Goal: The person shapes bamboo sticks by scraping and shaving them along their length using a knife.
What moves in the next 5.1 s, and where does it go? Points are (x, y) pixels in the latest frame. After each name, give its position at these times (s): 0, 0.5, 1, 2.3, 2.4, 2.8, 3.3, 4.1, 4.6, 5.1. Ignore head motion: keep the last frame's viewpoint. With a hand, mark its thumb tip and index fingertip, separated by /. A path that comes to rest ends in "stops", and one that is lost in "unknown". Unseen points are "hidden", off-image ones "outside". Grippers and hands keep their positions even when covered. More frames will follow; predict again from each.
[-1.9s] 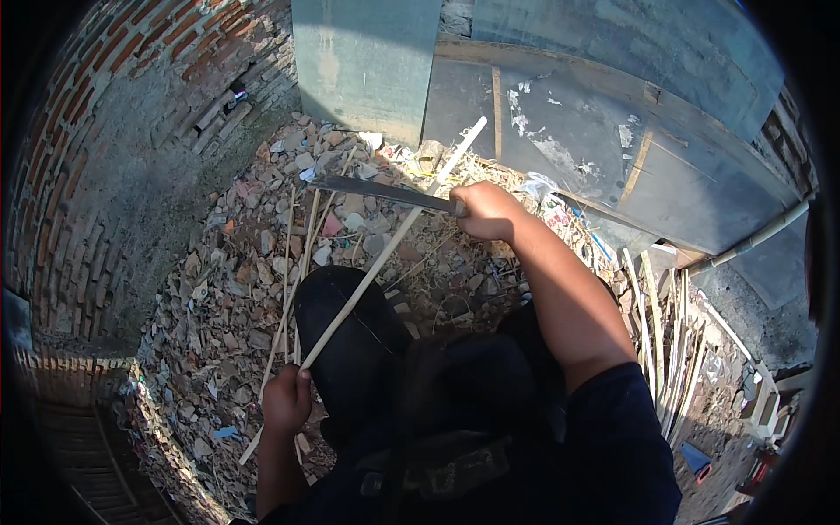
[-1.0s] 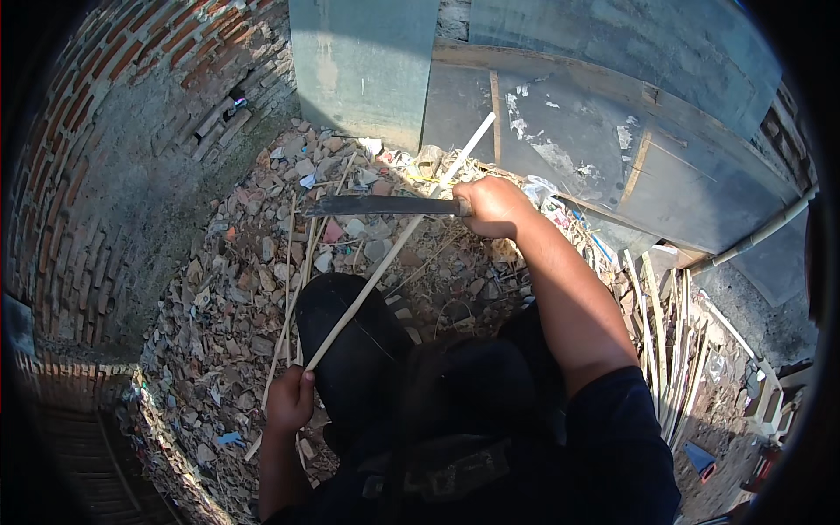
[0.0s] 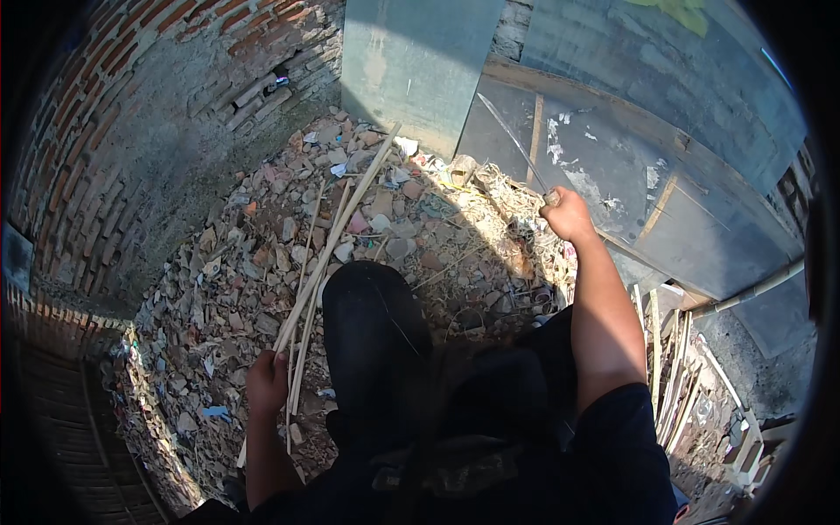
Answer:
machete: (521, 151) (624, 166) (651, 392) (588, 423) (585, 421) (653, 376) (669, 280) (613, 144) (399, 230) (414, 250)
thin bamboo strip: (312, 280) (325, 268) stops
thin bamboo strip with a dark side: hidden hidden hidden (596, 395) (593, 391) (665, 341) (620, 267) (436, 264) (421, 212) (423, 234)
left hand: (282, 354)/(280, 362) (318, 359)/(308, 352) (330, 400)/(324, 395) (318, 385)/(313, 372) (319, 384)/(314, 369) (324, 357)/(322, 356) (328, 277)/(322, 265) (312, 311)/(304, 312) (331, 371)/(330, 379) (332, 364)/(328, 371)
right hand: (546, 208)/(550, 195) (623, 232)/(633, 231) (614, 431)/(621, 437) (587, 464)/(598, 459) (586, 461)/(596, 456) (635, 420)/(639, 418) (652, 351)/(660, 342) (647, 235)/(661, 216) (475, 249)/(474, 229) (477, 263)/(474, 246)

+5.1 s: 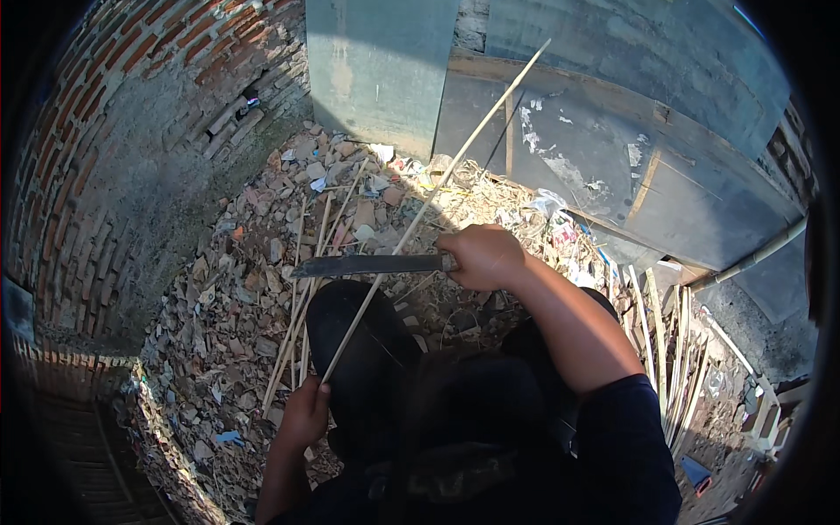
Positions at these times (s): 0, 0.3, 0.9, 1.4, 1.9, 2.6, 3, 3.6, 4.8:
machete: (391, 264) (404, 233) (379, 271) (395, 236) (395, 228) (429, 181) (470, 119) (451, 110) (372, 254)
thin bamboo strip with a dark side: (402, 245) (404, 252) (405, 244) (406, 241) (408, 238) (395, 234) (403, 232) (449, 180) (420, 213)
left hand: (326, 385)/(324, 391) (326, 387)/(323, 395) (328, 389)/(325, 394) (330, 386)/(325, 391) (327, 386)/(325, 390) (307, 403)/(309, 413) (309, 409)/(310, 416) (355, 373)/(324, 343) (348, 330)/(346, 331)
right hand: (456, 270)/(453, 253) (463, 261)/(459, 241) (449, 279)/(448, 265) (455, 264)/(449, 250) (457, 255)/(453, 243) (480, 224)/(482, 209) (452, 217)/(455, 208) (444, 224)/(434, 201) (442, 268)/(436, 258)

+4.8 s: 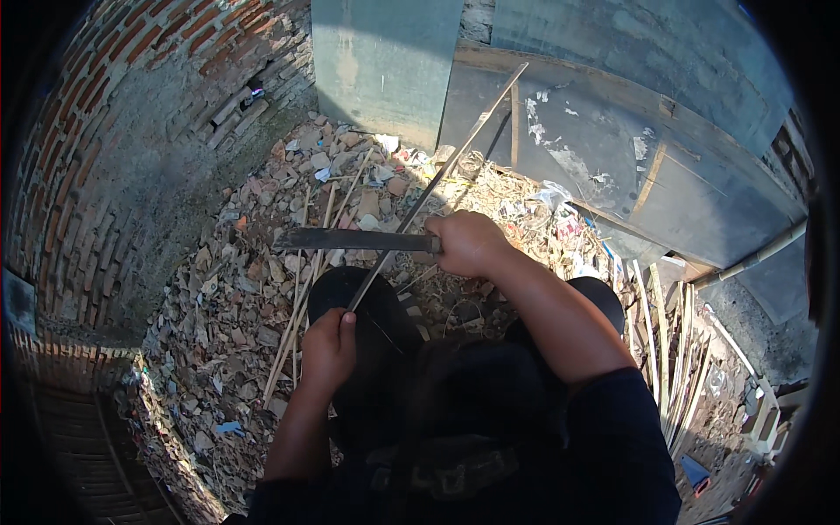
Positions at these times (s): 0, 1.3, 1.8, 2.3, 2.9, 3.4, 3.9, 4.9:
machete: (374, 240) (388, 226) (386, 237) (385, 239) (429, 180) (437, 165) (437, 158) (387, 233)
thin bamboo strip with a dark side: (423, 199) (405, 217) (401, 235) (405, 233) (413, 234) (409, 227) (411, 226) (411, 242)
left hand: (350, 316)/(347, 318) (326, 350)/(328, 357) (323, 363)/(325, 367) (321, 361)/(323, 371) (322, 358)/(324, 371) (320, 357)/(323, 372) (317, 360)/(321, 375) (322, 365)/(321, 381)
right hand: (444, 255)/(438, 244) (449, 252)/(451, 232) (451, 257)/(447, 243) (459, 248)/(452, 237) (482, 217)/(481, 208) (493, 209)/(486, 197) (493, 205)/(491, 190) (461, 245)/(459, 232)

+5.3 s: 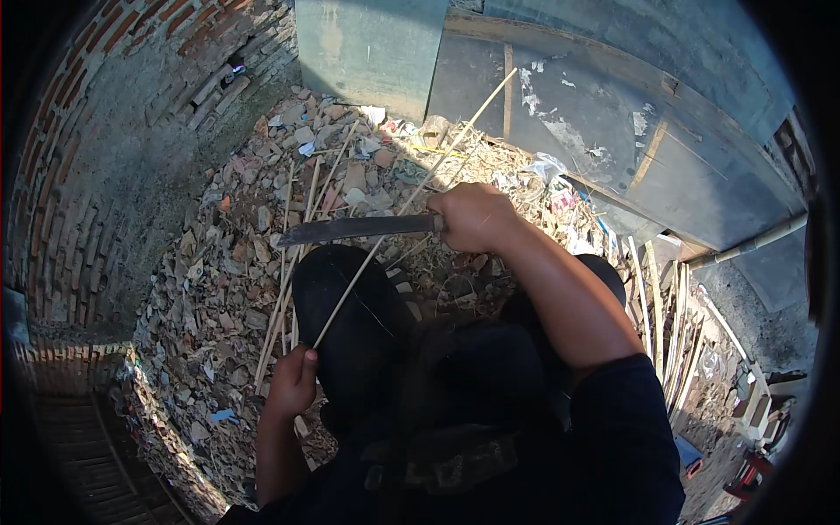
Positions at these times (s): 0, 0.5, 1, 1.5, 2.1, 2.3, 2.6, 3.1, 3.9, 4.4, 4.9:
machete: (377, 226) (415, 144) (430, 158) (414, 158) (407, 167) (404, 178) (433, 130) (407, 164) (407, 169) (408, 199) (435, 147)
thin bamboo strip with a dark side: (400, 214) (392, 202) (406, 218) (401, 221) (398, 214) (399, 214) (404, 215) (400, 219) (400, 215) (403, 224) (379, 239)
left hand: (313, 348)/(313, 365) (314, 347)/(312, 366) (315, 347)/(311, 360) (301, 363)/(300, 380) (306, 359)/(312, 369) (308, 357)/(312, 370) (311, 356)/(311, 369) (306, 354)/(307, 369) (306, 351)/(305, 367) (305, 355)/(304, 370) (290, 374)/(290, 390)
right hand: (455, 223)/(445, 208) (480, 189)/(474, 179) (490, 190)/(483, 180) (482, 194)/(479, 182) (486, 188)/(485, 173) (478, 199)/(478, 184) (488, 180)/(491, 167) (475, 198)/(474, 188) (479, 194)/(477, 181) (488, 191)/(487, 177) (493, 181)/(492, 169)

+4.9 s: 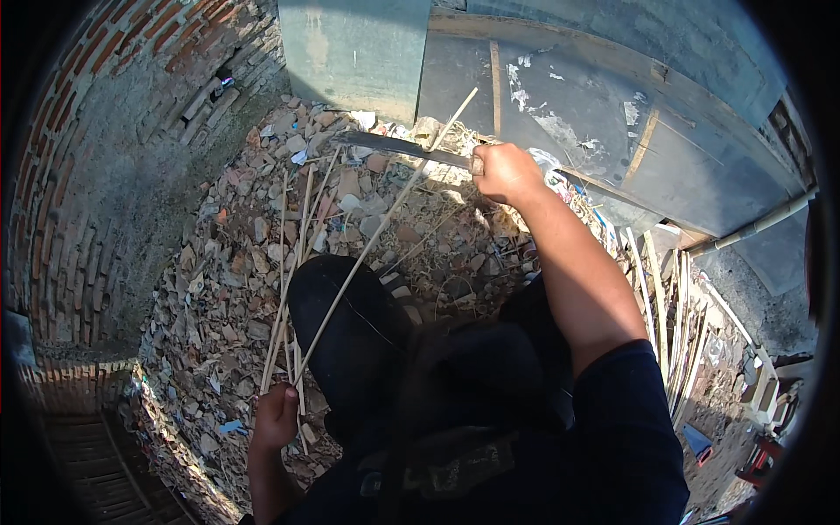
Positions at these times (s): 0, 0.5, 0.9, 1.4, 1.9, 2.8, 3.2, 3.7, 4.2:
machete: (417, 151) (422, 156) (412, 152) (380, 195) (371, 216) (414, 144) (461, 110) (436, 67) (478, 52)
thin bamboo strip with a dark side: (369, 247) (371, 256) (362, 251) (362, 247) (362, 256) (345, 289) (342, 298) (360, 242) (388, 222)
left hand: (291, 386)/(292, 402) (286, 398)/(289, 413) (299, 392)/(291, 395) (311, 363)/(308, 374) (306, 364)/(304, 378) (294, 380)/(293, 395) (290, 387)/(291, 402) (305, 360)/(313, 379) (314, 365)/(302, 356)
right hand: (478, 181)/(476, 168) (484, 181)/(482, 167) (476, 180)/(475, 164) (455, 206)/(450, 190) (443, 212)/(442, 201) (482, 176)/(481, 162) (502, 162)/(502, 142) (446, 162)/(447, 160) (450, 149)/(449, 149)

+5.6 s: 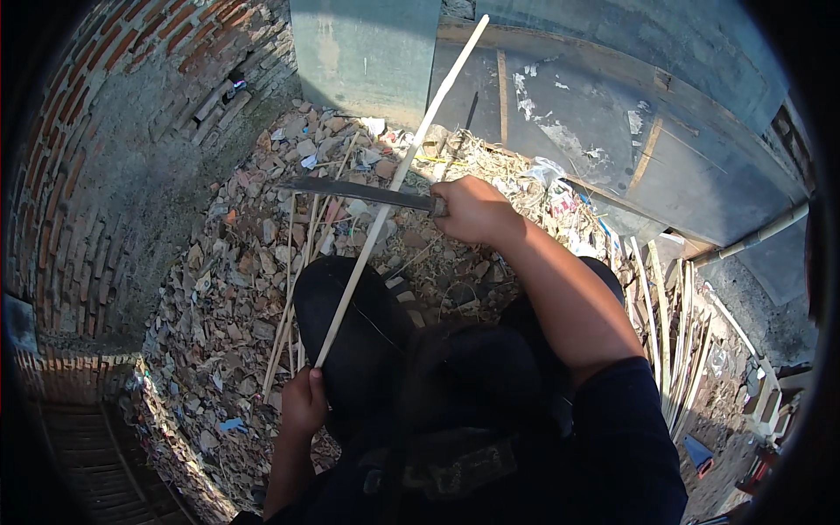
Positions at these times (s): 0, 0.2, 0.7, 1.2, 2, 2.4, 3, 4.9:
machete: (373, 194) (367, 220) (414, 153) (387, 199) (427, 171) (435, 156) (385, 200) (424, 156)
thin bamboo strip with a dark side: (385, 210) (387, 216) (372, 243) (372, 251) (380, 267) (384, 267) (379, 250) (385, 255)
left hand: (316, 368)/(317, 385) (315, 367)/(316, 385) (308, 363)/(311, 377) (312, 363)/(311, 375) (313, 364)/(305, 373) (313, 361)/(305, 368) (313, 359)/(308, 367) (319, 355)/(310, 360)
right hand: (443, 222)/(438, 206) (440, 228)/(438, 216) (466, 201)/(465, 187) (456, 227)/(457, 213) (487, 198)/(480, 190) (491, 196)/(488, 184) (457, 225)/(456, 212) (487, 195)/(485, 184)

